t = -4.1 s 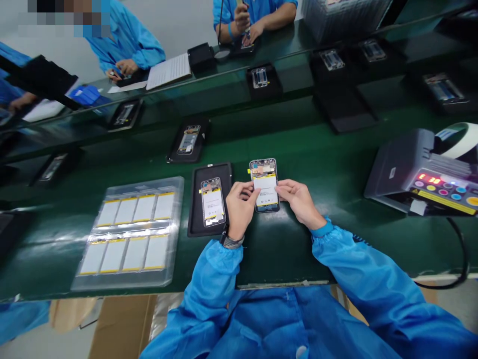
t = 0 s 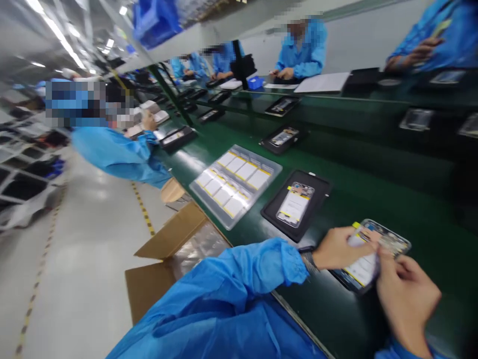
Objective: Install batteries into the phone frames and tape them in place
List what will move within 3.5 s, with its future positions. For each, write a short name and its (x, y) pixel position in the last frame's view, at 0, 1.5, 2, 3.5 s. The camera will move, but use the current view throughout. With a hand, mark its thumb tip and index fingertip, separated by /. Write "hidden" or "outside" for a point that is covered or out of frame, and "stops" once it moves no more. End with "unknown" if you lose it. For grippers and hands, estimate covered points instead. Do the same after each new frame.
open phone frame: (370, 256) (360, 255) (357, 252) (380, 256)
white battery with yellow edges: (364, 262) (357, 259) (355, 256) (380, 262)
small piece of white tape: outside outside outside (421, 317)
left hand: (383, 255)/(371, 249) (381, 242)/(369, 245) (375, 240)/(365, 243) (389, 268)/(387, 254)

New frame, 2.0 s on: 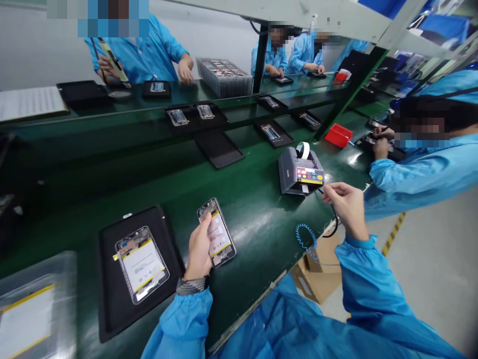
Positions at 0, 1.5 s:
open phone frame: (217, 231) (223, 220)
white battery with yellow edges: (218, 235) (225, 223)
small piece of white tape: (305, 188) (252, 227)
left hand: (214, 215)/(214, 220) (228, 223)/(224, 213)
right hand: (322, 186)/(323, 190) (255, 227)/(259, 230)

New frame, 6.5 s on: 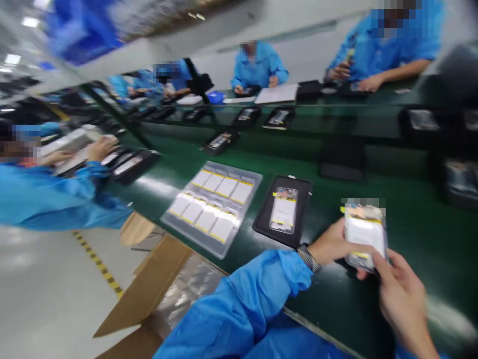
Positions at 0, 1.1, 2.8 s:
open phone frame: (365, 237) (373, 226) (314, 149)
white battery with yellow edges: (365, 241) (373, 230) (314, 151)
left hand: (381, 254)/(367, 225) (363, 224)/(361, 220) (356, 223)/(351, 226)

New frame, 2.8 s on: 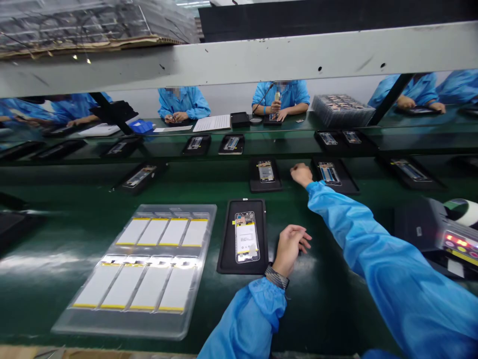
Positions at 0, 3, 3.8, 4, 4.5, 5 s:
open phone frame: (329, 173) (319, 196) (311, 226) (311, 225) (313, 222) (319, 229)
white battery with yellow edges: hidden (290, 216) (302, 227) (304, 229) (307, 226) (312, 234)
left hand: (306, 229)/(304, 231) (280, 204)/(297, 211) (303, 221)/(296, 232) (304, 226)/(296, 230) (301, 223)/(293, 221) (311, 225)/(304, 230)

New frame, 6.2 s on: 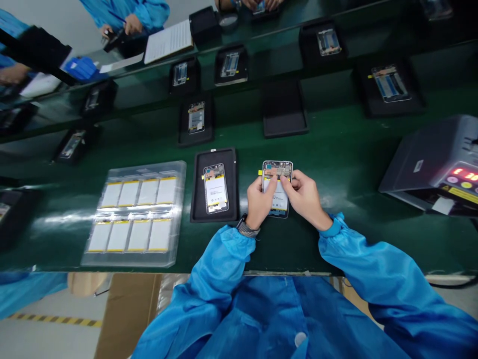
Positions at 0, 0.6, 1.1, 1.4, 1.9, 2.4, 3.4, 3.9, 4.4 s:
white battery with yellow edges: (276, 194) (277, 199) (276, 198) (275, 194) (271, 192) (277, 187) stops
small piece of white tape: (443, 205) (443, 205) (443, 205) (443, 205) (443, 205) (439, 206) (285, 201) (283, 203) hidden
left hand: (278, 177)/(275, 185) (280, 179)/(277, 187) (280, 178)/(277, 184) (280, 176)/(277, 175) (273, 169)/(272, 173) (283, 185)/(278, 174) stops
right hand: (279, 179)/(282, 183) (280, 181)/(290, 190) (280, 182)/(294, 191) (289, 178)/(294, 186) (466, 210)/(459, 221) (445, 209)/(444, 212) (285, 202)/(291, 205) (287, 200)/(294, 205) (275, 202)/(289, 202)

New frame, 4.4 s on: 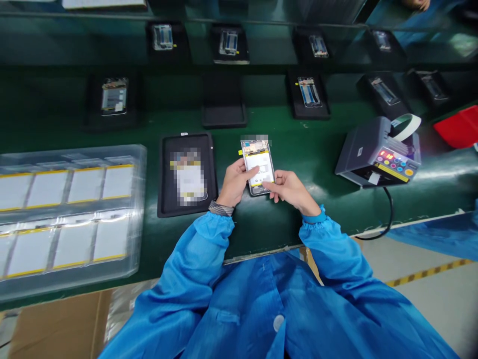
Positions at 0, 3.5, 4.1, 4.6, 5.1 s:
open phone frame: (258, 167) (183, 93) stops
white battery with yellow edges: (259, 170) (183, 96) stops
open phone frame: (309, 92) (280, 85) (258, 160) (261, 159) (265, 163)
white battery with yellow edges: hidden (14, 148) (253, 162) (258, 165) (261, 169)
left hand: (263, 169)/(257, 158) (3, 161)/(7, 154) (249, 164)/(246, 161) (253, 168)/(249, 163) (260, 168)/(249, 169)
right hand: (258, 185)/(269, 186) (290, 80)/(292, 73) (266, 159)/(266, 153) stops

